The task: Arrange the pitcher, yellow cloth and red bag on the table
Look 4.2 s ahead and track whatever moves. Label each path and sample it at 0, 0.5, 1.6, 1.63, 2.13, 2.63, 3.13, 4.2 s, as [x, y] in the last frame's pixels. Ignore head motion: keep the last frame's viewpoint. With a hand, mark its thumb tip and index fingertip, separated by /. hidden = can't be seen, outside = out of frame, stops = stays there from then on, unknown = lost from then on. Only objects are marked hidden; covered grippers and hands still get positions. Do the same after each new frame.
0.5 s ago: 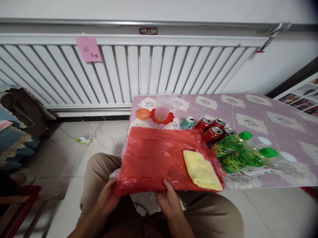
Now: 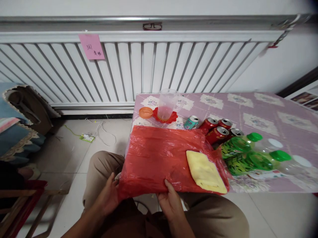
red plastic bag: [168, 159] [168, 160] [169, 160] [169, 160] [169, 159] [169, 159] [169, 162] [160, 161]
right hand: [164, 177]/[166, 173] [164, 178]/[166, 171] [167, 186]/[165, 185] [167, 188]/[165, 188] [147, 178]/[144, 180] [143, 181]/[144, 180] [140, 186]/[143, 184] unknown

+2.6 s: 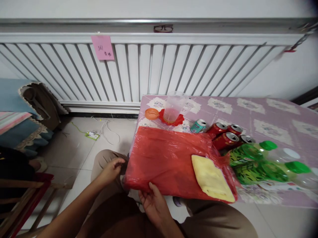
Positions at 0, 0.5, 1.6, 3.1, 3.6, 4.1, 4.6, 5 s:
red plastic bag: [174, 163] [174, 166] [165, 164] [170, 160] [170, 159] [168, 153] [167, 172] [167, 172]
left hand: [122, 171]/[123, 164] [132, 173]/[131, 170] [151, 194]/[161, 176] [155, 146]/[154, 135] [155, 133]/[154, 127] [158, 139]/[157, 130] stops

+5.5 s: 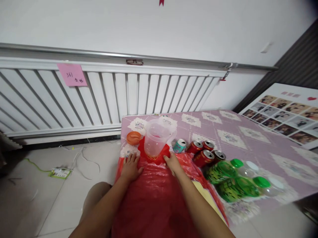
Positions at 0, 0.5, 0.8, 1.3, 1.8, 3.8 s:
red plastic bag: [157, 190] [157, 190] [157, 190] [157, 190] [157, 190] [160, 210]
clear plastic pitcher: [156, 139] [157, 180] [155, 186] [152, 185] stops
red scalloped tray: [154, 153] [155, 198] [152, 204] [152, 208] [151, 206] [151, 206]
folded yellow cloth: [207, 200] [207, 200] [207, 200] [207, 200] [202, 208] [198, 215]
left hand: [142, 167]/[139, 156] [134, 163]/[136, 157] [127, 188]/[130, 175] outside/[131, 216] outside/[131, 220] [112, 206]/[114, 198]
right hand: [163, 154]/[163, 152] [168, 200]/[168, 193] [167, 207]/[168, 195] [171, 215]/[174, 203] [214, 232]/[209, 217] [224, 220]/[217, 216]

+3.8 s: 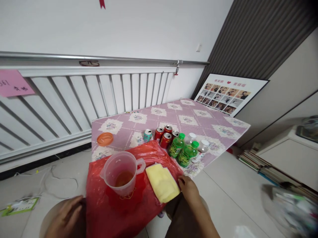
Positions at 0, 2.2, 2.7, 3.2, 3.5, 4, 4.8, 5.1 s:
red plastic bag: [133, 192] [141, 168] [140, 167] [140, 169] [140, 168] [140, 169] stops
left hand: [82, 204]/[85, 197] [145, 142]/[146, 144] [147, 146]/[151, 147] [147, 145]/[150, 144] [147, 144]/[146, 146] [146, 143]/[145, 146] [148, 149]/[151, 147] [147, 147]/[146, 149]
right hand: [180, 178]/[176, 179] [182, 177]/[181, 181] [178, 178]/[178, 178] [177, 179]/[179, 176] [179, 178]/[177, 181] [181, 177]/[179, 177] [169, 165]/[167, 165] [164, 164]/[164, 164]

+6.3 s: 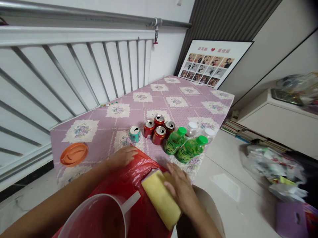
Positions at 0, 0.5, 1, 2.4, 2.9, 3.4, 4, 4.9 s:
red plastic bag: [129, 188] [129, 190] outside [127, 185] [128, 185] [129, 185] [130, 184] [129, 187]
left hand: [133, 158]/[137, 155] [131, 159]/[133, 147] [74, 225]/[75, 202] [135, 148]/[133, 145] [135, 145]/[136, 145] unknown
right hand: [165, 180]/[165, 165] [159, 192]/[161, 170] [169, 194]/[168, 174] [154, 162]/[154, 158] [154, 163]/[154, 159] [155, 163]/[155, 161] [143, 154]/[143, 151] [143, 174]/[144, 157]

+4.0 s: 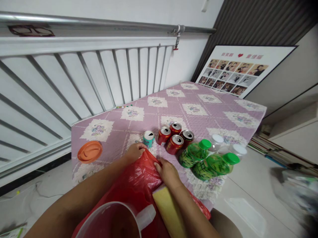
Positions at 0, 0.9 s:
left hand: [143, 150]/[146, 149] [147, 167]/[152, 156]
right hand: [156, 163]/[155, 159] [155, 185]/[156, 166]

